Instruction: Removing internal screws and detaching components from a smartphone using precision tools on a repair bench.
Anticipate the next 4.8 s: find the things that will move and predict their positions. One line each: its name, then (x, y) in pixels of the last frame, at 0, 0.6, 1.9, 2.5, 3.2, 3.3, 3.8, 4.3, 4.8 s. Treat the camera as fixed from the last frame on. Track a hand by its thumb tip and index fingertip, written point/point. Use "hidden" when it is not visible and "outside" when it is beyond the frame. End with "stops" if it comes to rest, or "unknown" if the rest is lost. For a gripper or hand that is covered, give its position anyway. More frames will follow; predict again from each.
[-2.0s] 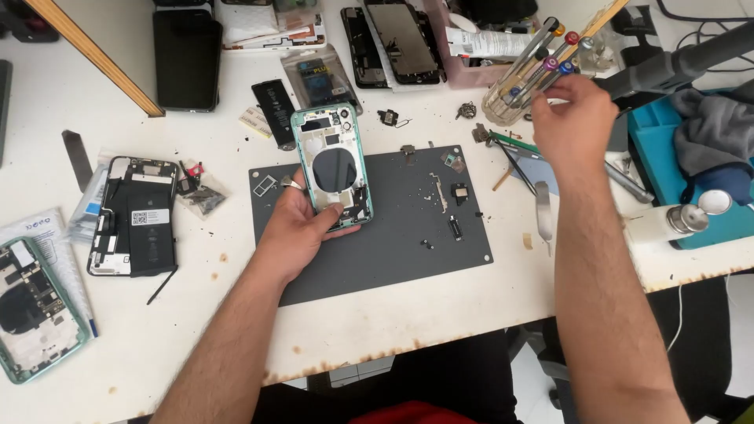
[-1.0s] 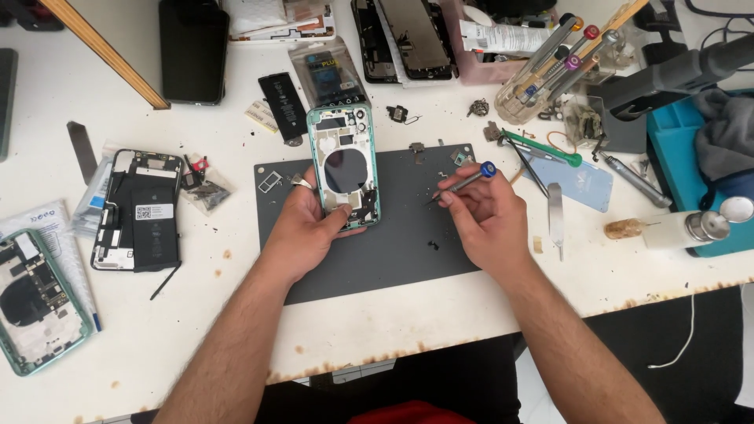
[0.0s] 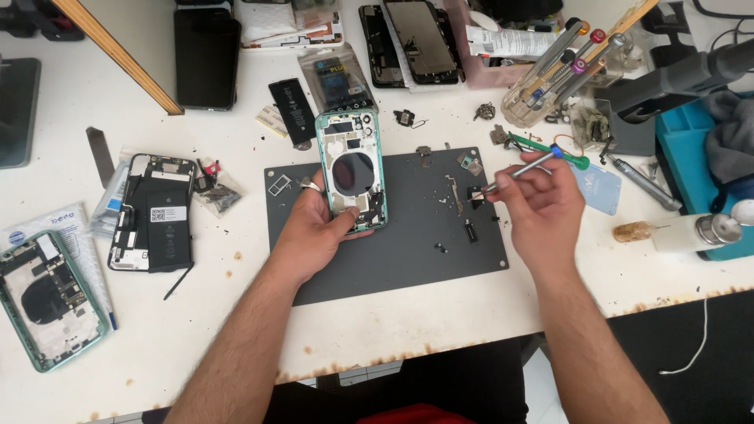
mint-green phone housing without logic board: (351, 170) (352, 171) (356, 172) (368, 181) stops
blue-capped precision screwdriver: (521, 171) (528, 185) (527, 186) (403, 192) (386, 205) stops
left hand: (356, 213)/(350, 165) (355, 215)/(349, 165) (356, 215)/(350, 167) (358, 218)/(362, 179) (354, 220)/(359, 181) stops
right hand: (502, 181)/(522, 158) (510, 193)/(527, 176) (509, 193)/(529, 173) (395, 210)/(413, 156) (384, 216)/(392, 178) (383, 216)/(390, 178) (378, 216)/(383, 178) stops

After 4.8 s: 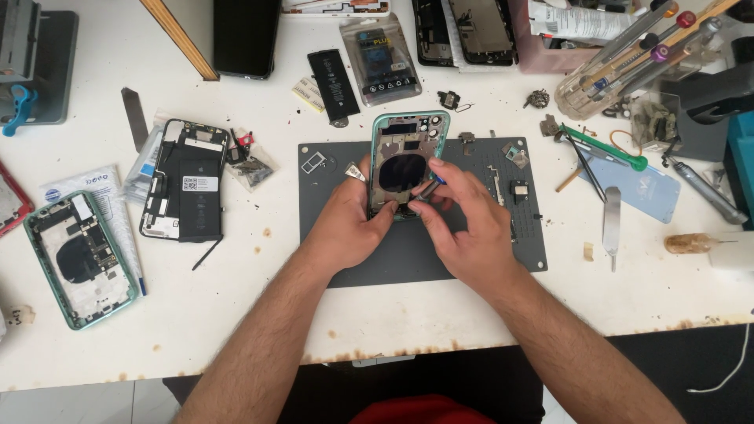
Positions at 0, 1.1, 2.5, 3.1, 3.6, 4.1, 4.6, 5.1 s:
right hand: (417, 203)/(431, 163) (416, 204)/(431, 165) (419, 203)/(434, 163) (416, 205)/(429, 168) (417, 206)/(426, 173) (415, 205)/(423, 175) (407, 202)/(416, 164) (408, 192)/(408, 152)

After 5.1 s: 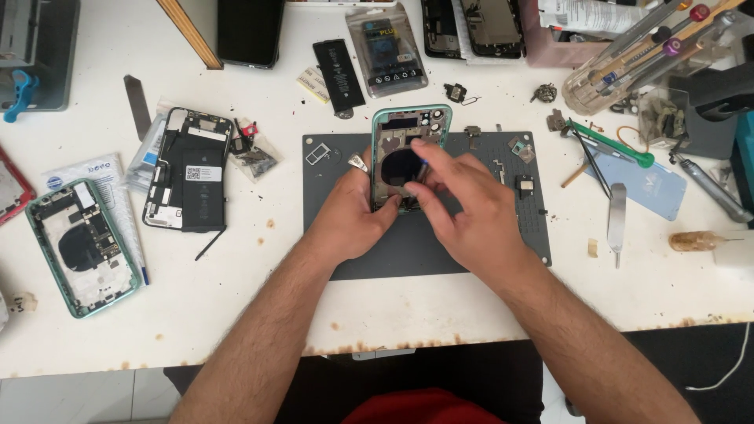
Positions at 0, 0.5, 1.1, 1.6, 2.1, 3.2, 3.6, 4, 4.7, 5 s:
blue-capped precision screwdriver: (421, 174) (421, 178) (419, 177) (420, 176) (413, 177) (414, 178) (420, 178) (420, 178) (418, 183) (531, 160)
left hand: (389, 202)/(394, 156) (390, 203)/(393, 156) (390, 205)/(392, 157) (390, 205)/(391, 156) (391, 205)/(393, 157) (393, 205)/(396, 158) (394, 206)/(395, 157) (394, 203)/(396, 157) (397, 202)/(401, 152) (395, 192)/(396, 139)
right hand: (413, 184)/(415, 144) (424, 176)/(411, 144) (424, 170)/(411, 143) (416, 168)/(416, 140) (415, 158)/(407, 136) (409, 164)/(405, 142) (416, 167)/(415, 141) (422, 169)/(417, 145) (415, 178)/(409, 151) (538, 156)/(567, 120)

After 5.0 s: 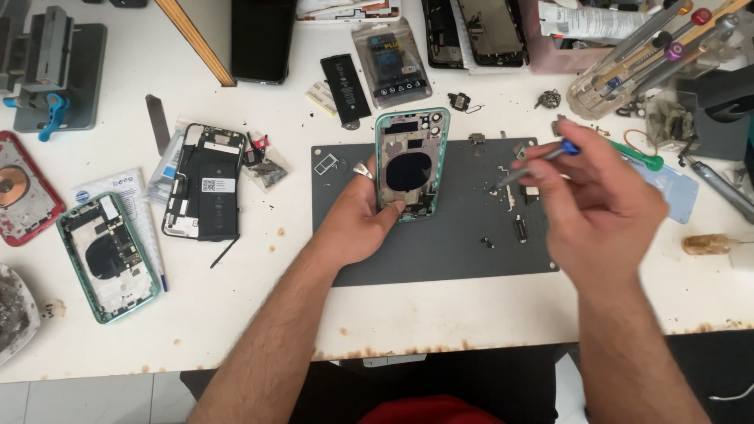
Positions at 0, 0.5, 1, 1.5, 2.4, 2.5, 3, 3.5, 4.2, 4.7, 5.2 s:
blue-capped precision screwdriver: (530, 167) (595, 200) (576, 178) (517, 161) (512, 161) (510, 162) (535, 172) (574, 206) (562, 208) (567, 204) (437, 180)
right hand: (537, 163)/(563, 128) (599, 199)/(627, 170) (548, 197)/(608, 147) (507, 176)/(543, 129) (500, 176)/(537, 128) (497, 177)/(533, 130) (519, 187)/(567, 139) (560, 215)/(603, 186) (551, 216)/(582, 190) (556, 212)/(595, 185) (438, 199)/(448, 153)

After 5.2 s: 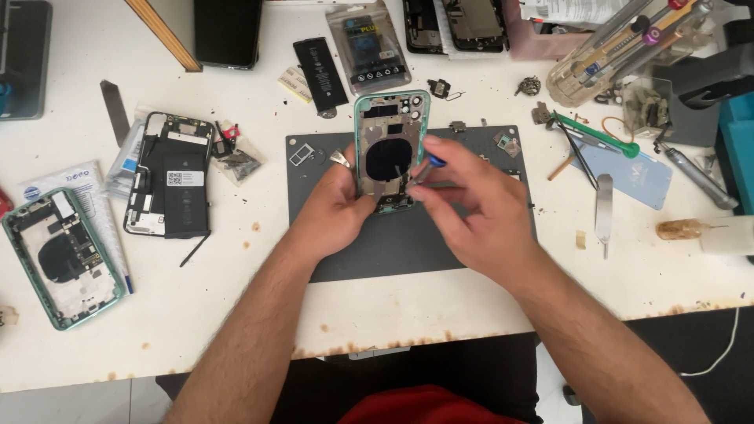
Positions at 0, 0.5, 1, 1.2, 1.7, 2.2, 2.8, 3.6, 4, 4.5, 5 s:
blue-capped precision screwdriver: (419, 170) (403, 173) (398, 175) (397, 175) (396, 174) (395, 173) (388, 169) (383, 175) stops
left hand: (375, 198)/(390, 135) (366, 200)/(382, 143) (365, 201)/(385, 148) (366, 202)/(385, 146) (367, 202)/(384, 144) (363, 203)/(380, 146) (367, 201)/(382, 131) (363, 203)/(378, 137) (366, 203)/(378, 133) stops
right hand: (420, 190)/(430, 141) (402, 189)/(407, 141) (397, 189)/(399, 142) (396, 190)/(398, 142) (394, 189)/(396, 143) (395, 189)/(395, 141) (386, 179)/(386, 133) (385, 161)/(378, 136) (387, 163)/(375, 139) (381, 164)/(373, 138) (378, 167)/(372, 139)

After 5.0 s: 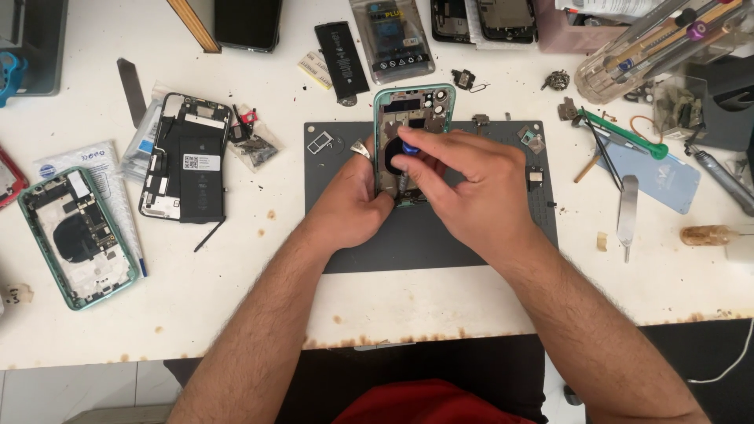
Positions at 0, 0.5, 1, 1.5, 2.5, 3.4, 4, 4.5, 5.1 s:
blue-capped precision screwdriver: (405, 170) (407, 165) (406, 166) (403, 168) (450, 241) (432, 250) (433, 250) (435, 250) (470, 232)
left hand: (384, 189)/(403, 118) (386, 190)/(406, 121) (383, 191)/(408, 128) (386, 187)/(406, 117) (383, 191)/(399, 118) (389, 195)/(407, 138) (389, 194)/(414, 142) (390, 198)/(415, 143) (387, 192)/(405, 127)
right hand: (404, 156)/(401, 127) (412, 156)/(404, 130) (411, 151)/(401, 125) (410, 153)/(395, 133) (425, 225)/(415, 213) (415, 230)/(404, 222) (410, 234)/(398, 219) (421, 232)/(408, 225) (445, 212)/(439, 209)

